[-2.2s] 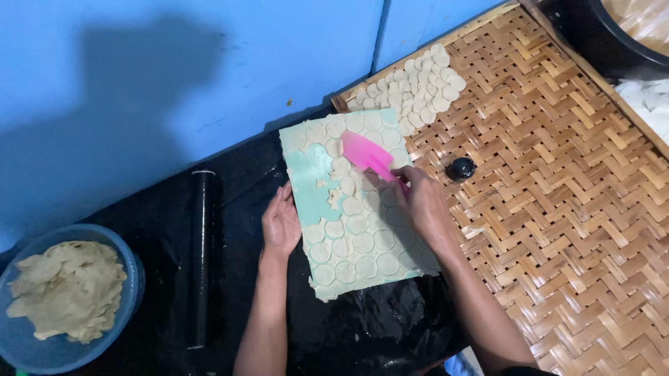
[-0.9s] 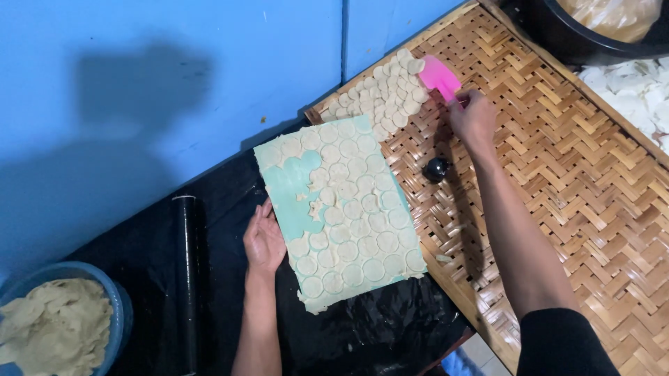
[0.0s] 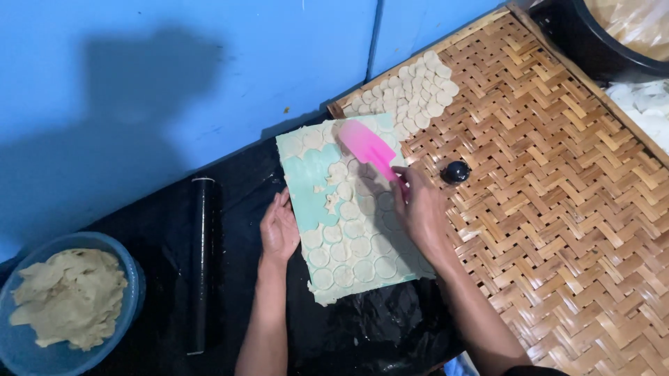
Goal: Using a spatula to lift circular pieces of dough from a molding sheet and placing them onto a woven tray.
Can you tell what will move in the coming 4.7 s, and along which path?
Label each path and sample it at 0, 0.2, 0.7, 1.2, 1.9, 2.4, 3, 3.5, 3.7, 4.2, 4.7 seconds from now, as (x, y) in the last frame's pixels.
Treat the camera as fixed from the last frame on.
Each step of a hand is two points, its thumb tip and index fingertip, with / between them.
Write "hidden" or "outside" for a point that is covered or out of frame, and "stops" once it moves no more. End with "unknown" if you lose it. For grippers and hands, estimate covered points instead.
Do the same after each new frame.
pink spatula: (371, 149) (345, 157) (330, 156) (328, 159) (331, 157) (327, 153) (326, 157) (326, 159) (325, 166) (317, 155) (322, 178)
right hand: (395, 182)/(397, 169) (371, 191)/(371, 176) (355, 187)/(354, 174) (355, 188)/(352, 175) (357, 187)/(356, 174) (351, 181)/(351, 172) (355, 185)/(349, 180) (357, 191)/(352, 184) (362, 199)/(354, 193) (350, 193)/(344, 171) (358, 203)/(350, 188)

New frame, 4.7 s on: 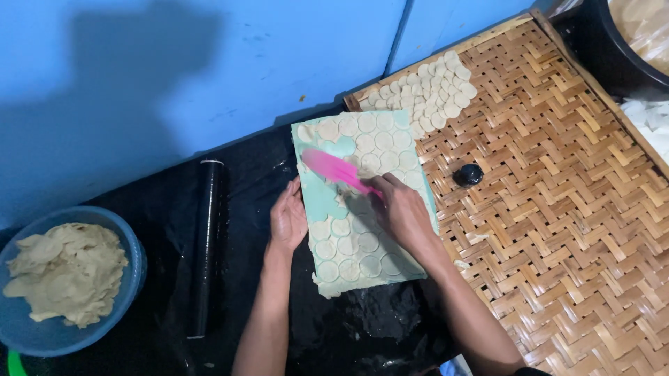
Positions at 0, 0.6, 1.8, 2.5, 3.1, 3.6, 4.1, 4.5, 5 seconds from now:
pink spatula: (337, 170) (348, 154) (361, 169) (370, 163) (338, 140) (344, 146) (337, 144) (330, 141) (351, 112)
right hand: (372, 198)/(364, 182) (376, 188)/(375, 173) (391, 205)/(391, 190) (398, 203)/(400, 189) (367, 177)/(365, 163) (373, 186)/(369, 169) (362, 183)/(362, 166) (360, 175)/(355, 169) (346, 165)/(366, 163)

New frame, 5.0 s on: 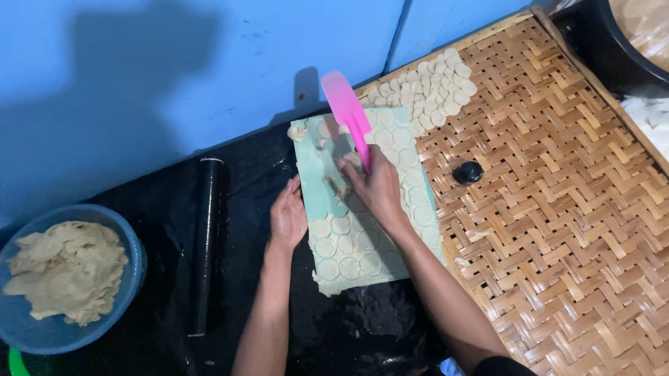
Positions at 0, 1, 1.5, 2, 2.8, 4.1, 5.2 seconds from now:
pink spatula: (348, 110) (347, 138) (284, 111) (327, 103) (448, 85) (477, 44) (368, 148)
round dough piece: (297, 132) (297, 132) (310, 143) (321, 152) (467, 115) (480, 76) (478, 84)
right hand: (343, 163)/(363, 160) (366, 176)/(374, 161) (313, 150)/(315, 140) (329, 148)/(330, 149) (467, 116)/(470, 106) (486, 77)/(491, 61) (393, 182)/(391, 161)

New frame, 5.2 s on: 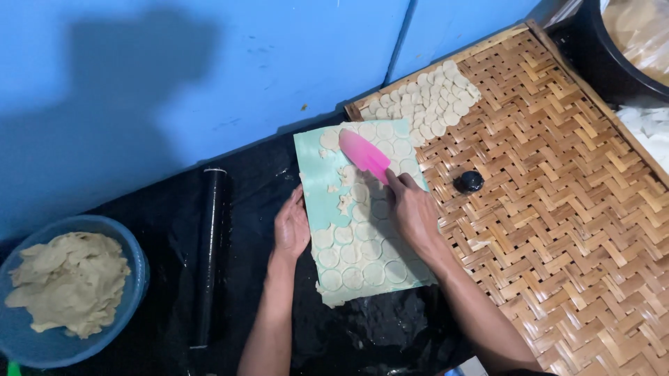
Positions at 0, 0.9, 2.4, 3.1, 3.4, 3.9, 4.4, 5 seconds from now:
pink spatula: (367, 156) (346, 168) (361, 156) (357, 156) (385, 153) (493, 82) (487, 69) (401, 141)
round dough piece: (330, 140) (330, 140) (328, 140) (330, 139) (354, 133) (476, 62) (461, 66) (461, 66)
right hand: (391, 189)/(389, 168) (382, 193)/(371, 174) (382, 184)/(381, 168) (377, 183)/(376, 174) (403, 186)/(398, 179) (498, 109)/(505, 109) (503, 91)/(506, 84) (423, 170)/(426, 160)

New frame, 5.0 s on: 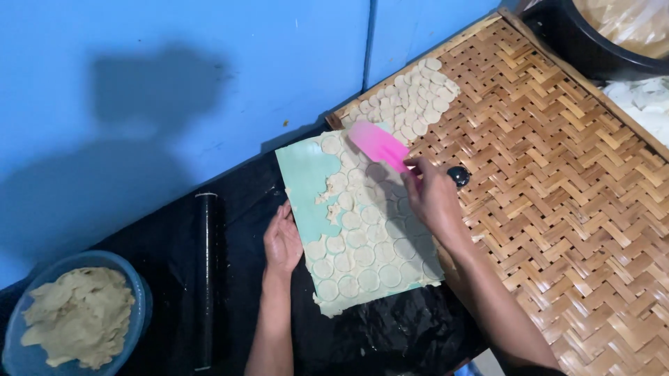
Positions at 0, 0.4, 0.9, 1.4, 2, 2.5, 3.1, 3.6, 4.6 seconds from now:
pink spatula: (382, 146) (370, 157) (366, 165) (356, 191) (363, 158) (362, 157) (421, 119) (466, 75) (392, 150)
round dough piece: (332, 145) (332, 145) (332, 145) (332, 145) (332, 145) (329, 146) (392, 97) (439, 58) (443, 68)
right hand: (406, 173)/(409, 162) (391, 184)/(397, 177) (388, 192)/(390, 184) (391, 221)/(385, 204) (387, 189)/(389, 177) (385, 184)/(384, 174) (439, 152)/(440, 146) (475, 94)/(478, 94) (415, 180)/(418, 168)

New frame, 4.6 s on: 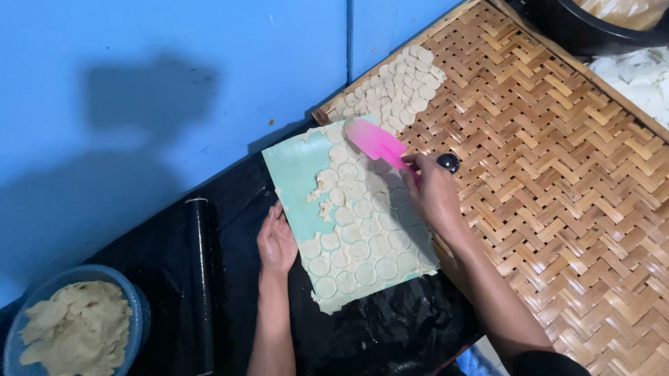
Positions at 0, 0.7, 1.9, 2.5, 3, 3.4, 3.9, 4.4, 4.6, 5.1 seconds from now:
pink spatula: (379, 144) (371, 141) (370, 145) (363, 144) (358, 141) (337, 155) (371, 151) (367, 148) (360, 147) (446, 90)
round dough piece: (337, 135) (337, 135) (337, 135) (337, 135) (337, 135) (337, 135) (337, 135) (335, 138) (333, 136) (420, 74)
thin dough scrap: (313, 133) (313, 133) (313, 133) (313, 133) (313, 133) (306, 146) (300, 172) stops
right hand: (404, 172)/(407, 160) (393, 167)/(396, 156) (396, 168)/(393, 158) (390, 171)/(389, 165) (384, 171)/(385, 161) (362, 179)/(363, 168) (394, 183)/(396, 173) (391, 173)/(393, 165) (384, 171)/(385, 164) (456, 121)/(460, 115)

